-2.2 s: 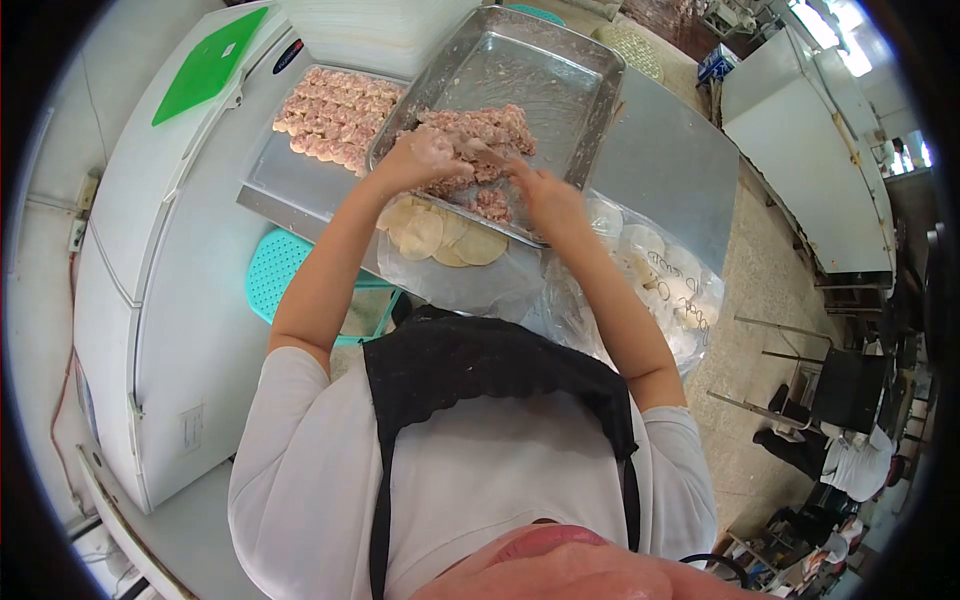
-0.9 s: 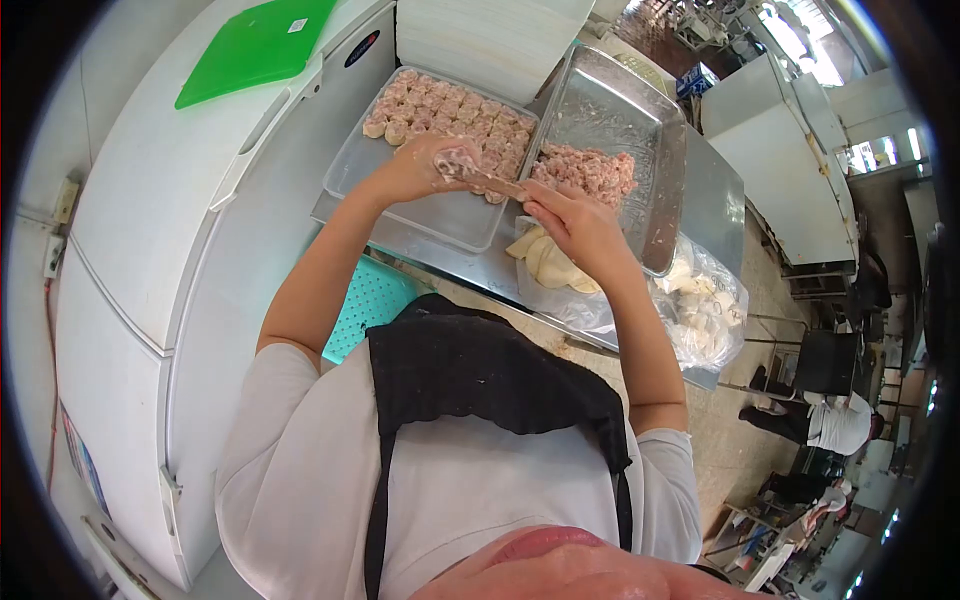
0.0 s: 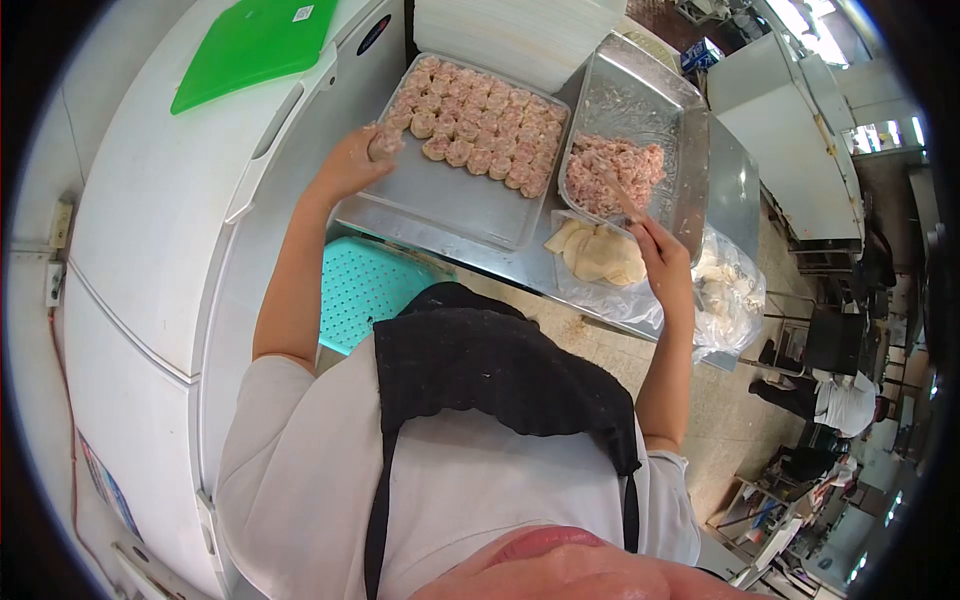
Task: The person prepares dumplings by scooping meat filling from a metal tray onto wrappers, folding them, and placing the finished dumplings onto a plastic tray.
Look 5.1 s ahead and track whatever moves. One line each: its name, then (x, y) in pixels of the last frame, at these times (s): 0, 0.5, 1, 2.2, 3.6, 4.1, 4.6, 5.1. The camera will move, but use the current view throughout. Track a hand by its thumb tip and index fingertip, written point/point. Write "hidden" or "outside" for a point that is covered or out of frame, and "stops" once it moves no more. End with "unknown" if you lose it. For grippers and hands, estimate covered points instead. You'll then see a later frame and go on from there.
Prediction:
wooden spatula: (624, 201) (654, 253) (667, 242) (680, 230) (680, 203) (695, 222) (735, 237) (666, 215)
meat dumpling: (386, 142) (413, 149) stops
dumpling wrapper with meat filling: hidden hidden hidden (628, 264) (634, 170) (654, 192) (702, 209) (631, 192)
left hand: (402, 160)/(390, 129) (428, 151)/(410, 112) (426, 147)/(420, 118) (642, 260)/(645, 253) (594, 124)/(645, 143) (653, 154)/(665, 159) (712, 233)/(721, 206) (650, 208)/(634, 186)
right hand: (635, 228)/(637, 213) (659, 281)/(661, 269) (688, 258)/(685, 271) (692, 230)/(689, 239) (693, 221)/(691, 207) (711, 242)/(705, 230) (753, 254)/(742, 241) (682, 221)/(680, 219)

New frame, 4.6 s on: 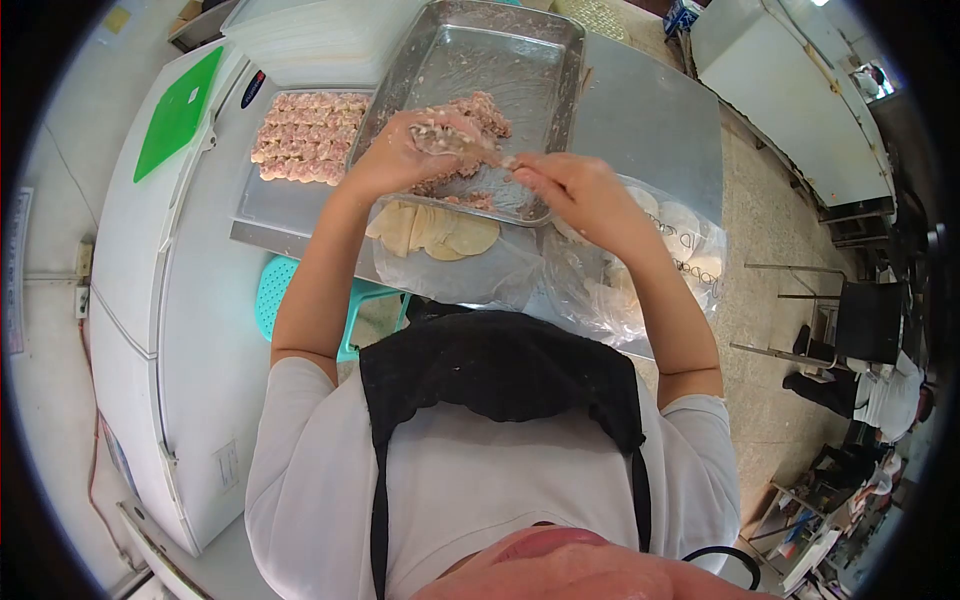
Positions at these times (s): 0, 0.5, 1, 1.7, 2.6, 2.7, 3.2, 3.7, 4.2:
metal tray of meat filling: (474, 108) (474, 108) (474, 108) (474, 108) (474, 108) (474, 108) (474, 108) (474, 107) (437, 95)
wooden spatula: (483, 154) (492, 167) (433, 165) (368, 168) (496, 201) (502, 196) (629, 140) (565, 126) (636, 106)
dumpling wrapper with meat filling: (432, 139) (406, 154) (385, 163) (240, 178) (252, 167) stops
left hand: (459, 164)/(474, 123) (425, 164)/(415, 146) (404, 181)/(402, 152) (249, 188)/(247, 167) (242, 173)/(240, 148) (244, 174)/(239, 149) (355, 141)/(345, 115) (369, 128)/(364, 116) (287, 162)/(282, 135)
right hand: (527, 170)/(526, 158) (518, 168)/(521, 167) (477, 173)/(476, 152) (378, 184)/(391, 165) (499, 239)/(509, 228) (508, 232)/(520, 219) (633, 164)/(645, 152) (566, 149)/(572, 143) (584, 154)/(595, 120)

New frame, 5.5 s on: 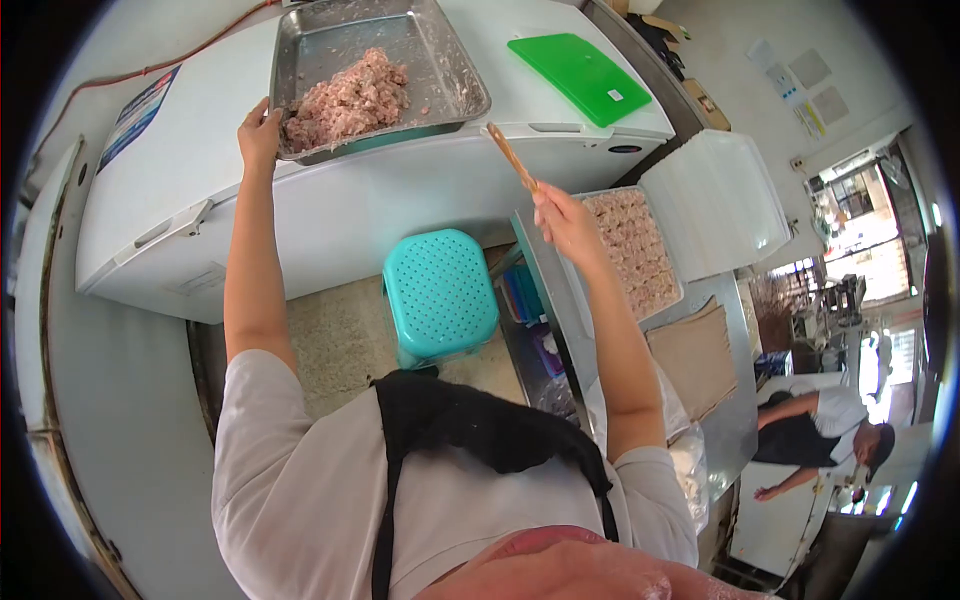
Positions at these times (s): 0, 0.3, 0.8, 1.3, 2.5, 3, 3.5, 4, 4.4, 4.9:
metal tray of meat filling: (372, 75) (377, 78) (367, 65) (340, 71) (353, 67) (354, 70) (356, 68) (359, 65) (363, 66) (368, 64)
wooden spatula: (513, 159) (509, 251) (392, 105) (349, 91) (372, 53) (421, 68) (407, 77) (406, 96) (395, 106) (395, 104)
left hand: (278, 106)/(267, 95) (283, 96)/(275, 88) (298, 96)/(309, 83) (295, 129)/(291, 118) (292, 116)/(294, 106) (288, 113)/(292, 106) (291, 111)/(294, 105) stops
right hand: (534, 194)/(529, 181) (541, 272)/(537, 269) (424, 106)/(445, 117) (361, 88)/(387, 90) (396, 44)/(418, 49) (434, 52)/(462, 49) (437, 63)/(450, 60) (432, 93)/(445, 93) (425, 92)/(437, 92) (417, 100)/(429, 99)

